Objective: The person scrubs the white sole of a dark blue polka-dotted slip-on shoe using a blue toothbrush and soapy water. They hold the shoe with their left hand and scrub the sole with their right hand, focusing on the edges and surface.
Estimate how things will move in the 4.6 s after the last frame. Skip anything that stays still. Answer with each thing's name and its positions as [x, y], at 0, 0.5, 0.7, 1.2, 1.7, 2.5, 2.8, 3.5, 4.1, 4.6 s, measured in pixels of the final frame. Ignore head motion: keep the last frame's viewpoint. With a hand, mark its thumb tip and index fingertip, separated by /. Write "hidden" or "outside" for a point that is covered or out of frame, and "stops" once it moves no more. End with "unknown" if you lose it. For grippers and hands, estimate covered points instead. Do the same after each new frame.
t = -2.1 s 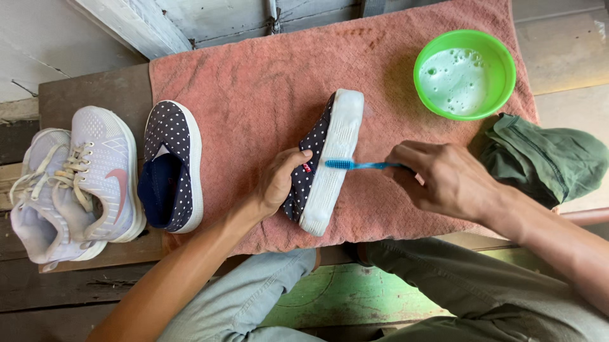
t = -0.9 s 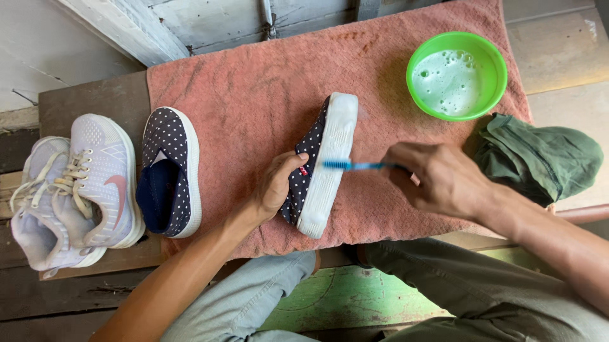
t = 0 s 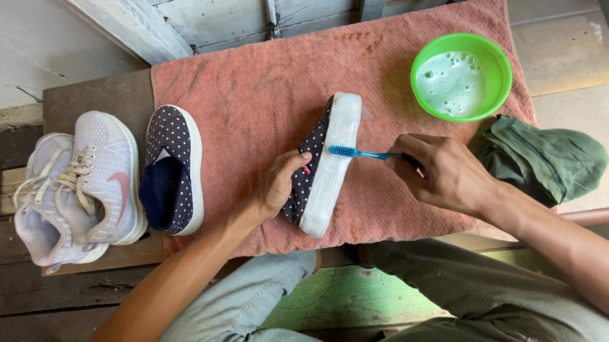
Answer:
blue toothbrush: [373, 155] [371, 161] [374, 156] [368, 161] [369, 162] [366, 172] [365, 179] [362, 174] [362, 180] [362, 173]
right hand: [394, 165]/[396, 159] [396, 171]/[390, 170] [397, 166]/[394, 161] [390, 169]/[389, 165] [390, 171]/[388, 167] [391, 180]/[385, 180] [386, 185]/[386, 187] [383, 182]/[381, 184] [385, 186]/[380, 188] [381, 181]/[380, 182]

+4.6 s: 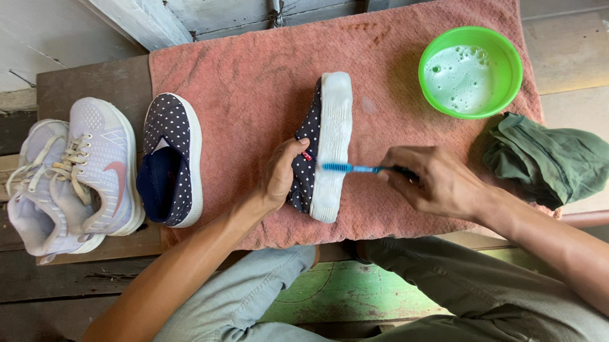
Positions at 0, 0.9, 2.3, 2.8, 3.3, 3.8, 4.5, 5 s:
navy polka-dot slip-on shoe: [323, 147] [322, 148] [323, 151] [323, 149] [324, 150] [320, 146] [311, 134] [307, 127]
blue toothbrush: [368, 169] [369, 168] [364, 179] [364, 177] [364, 175] [361, 162] [357, 150] [349, 156]
left hand: [304, 141]/[301, 155] [306, 139]/[304, 156] [306, 141]/[301, 160] [306, 143]/[302, 159] [306, 144]/[309, 156] [304, 134]/[307, 150] [300, 122]/[304, 132] [294, 115]/[303, 111]
right hand: [387, 177]/[385, 179] [389, 176]/[384, 176] [385, 184]/[382, 187] [386, 182]/[384, 187] [384, 178]/[384, 182] [381, 163]/[380, 163] [380, 156]/[381, 148] [367, 160]/[375, 161]

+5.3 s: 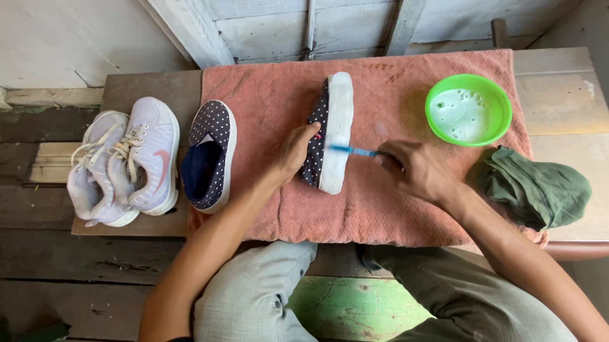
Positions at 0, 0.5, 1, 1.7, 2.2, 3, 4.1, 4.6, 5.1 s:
blue toothbrush: [364, 152] [367, 154] [361, 159] [370, 156] [369, 156] [367, 158] [363, 175] stops
left hand: [322, 123]/[330, 134] [327, 122]/[325, 131] [321, 123]/[319, 135] stops
right hand: [379, 160]/[379, 159] [384, 159]/[386, 160] [382, 167]/[375, 159] [387, 162]/[381, 162] [385, 161]/[380, 160] [385, 164]/[378, 164] [382, 177]/[373, 175] [384, 175]/[375, 172] [384, 175]/[373, 169]

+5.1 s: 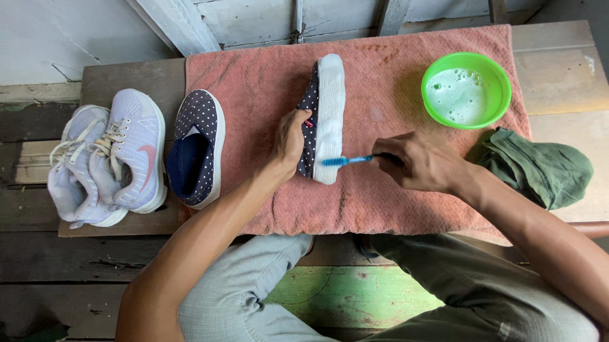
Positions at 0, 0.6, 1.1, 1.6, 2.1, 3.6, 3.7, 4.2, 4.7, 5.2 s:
blue toothbrush: [360, 159] [360, 149] [361, 140] [362, 141] [363, 144] [357, 167] [360, 154] [360, 156] [355, 165] [356, 163]
right hand: [379, 161]/[368, 155] [380, 154]/[370, 150] [380, 147]/[381, 145] [381, 146]/[377, 146] [383, 150]/[372, 142] [379, 167]/[364, 161] [385, 156]/[368, 148] [383, 156]/[369, 148] [379, 166]/[367, 157] [376, 161]/[367, 158]

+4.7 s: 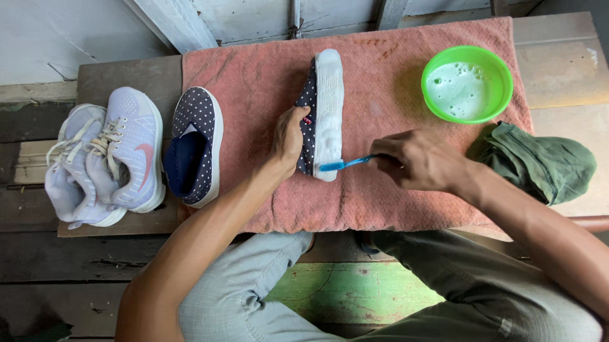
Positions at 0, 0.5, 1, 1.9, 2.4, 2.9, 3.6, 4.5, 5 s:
navy polka-dot slip-on shoe: [322, 115] [322, 114] [322, 114] [321, 115] [320, 116] [322, 115] [321, 115] [324, 136] [332, 140]
blue toothbrush: [355, 162] [355, 161] [358, 155] [351, 166] [355, 162] [353, 184] [359, 154] [346, 183] [366, 151]
left hand: [307, 106]/[305, 117] [307, 106]/[305, 118] [308, 106]/[306, 117] [307, 107]/[304, 118] [307, 109]/[306, 119] [308, 108]/[307, 119] [308, 108]/[307, 118] [320, 119]/[315, 130] [327, 129]/[326, 137]
right hand: [379, 163]/[367, 155] [376, 159]/[367, 155] [381, 155]/[373, 149] [370, 168]/[370, 168] [376, 163]/[372, 160] [374, 178]/[368, 177] [382, 157]/[370, 152] [366, 180]/[369, 181] [388, 157]/[388, 159]

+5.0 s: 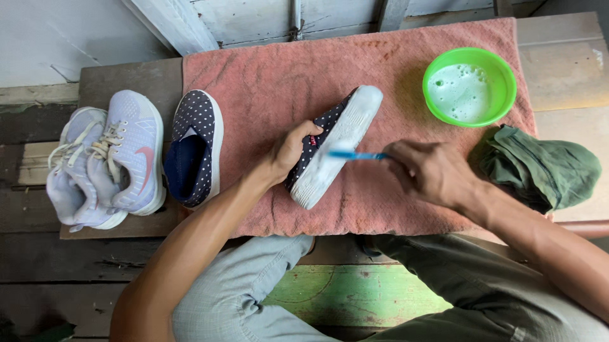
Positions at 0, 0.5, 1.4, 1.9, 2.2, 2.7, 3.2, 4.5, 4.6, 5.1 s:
blue toothbrush: [365, 156] [366, 157] [393, 104] [394, 117] [389, 116] [386, 117] [382, 124] [403, 110] [403, 110] [396, 116]
left hand: [326, 134]/[325, 141] [318, 135]/[321, 139] [316, 136]/[316, 140] [324, 138]/[322, 142] [324, 137]/[320, 143] [325, 139]/[321, 144] [321, 138]/[320, 140] [310, 142]/[312, 143] [311, 145]/[313, 145] [326, 143]/[328, 144]
right hand: [387, 162]/[388, 164] [388, 162]/[386, 164] [413, 127]/[412, 135] [415, 136]/[415, 134] [411, 136]/[408, 134] [409, 138]/[406, 135] [409, 142]/[404, 141] [422, 127]/[421, 136] [422, 128]/[421, 133] [416, 138]/[416, 135]

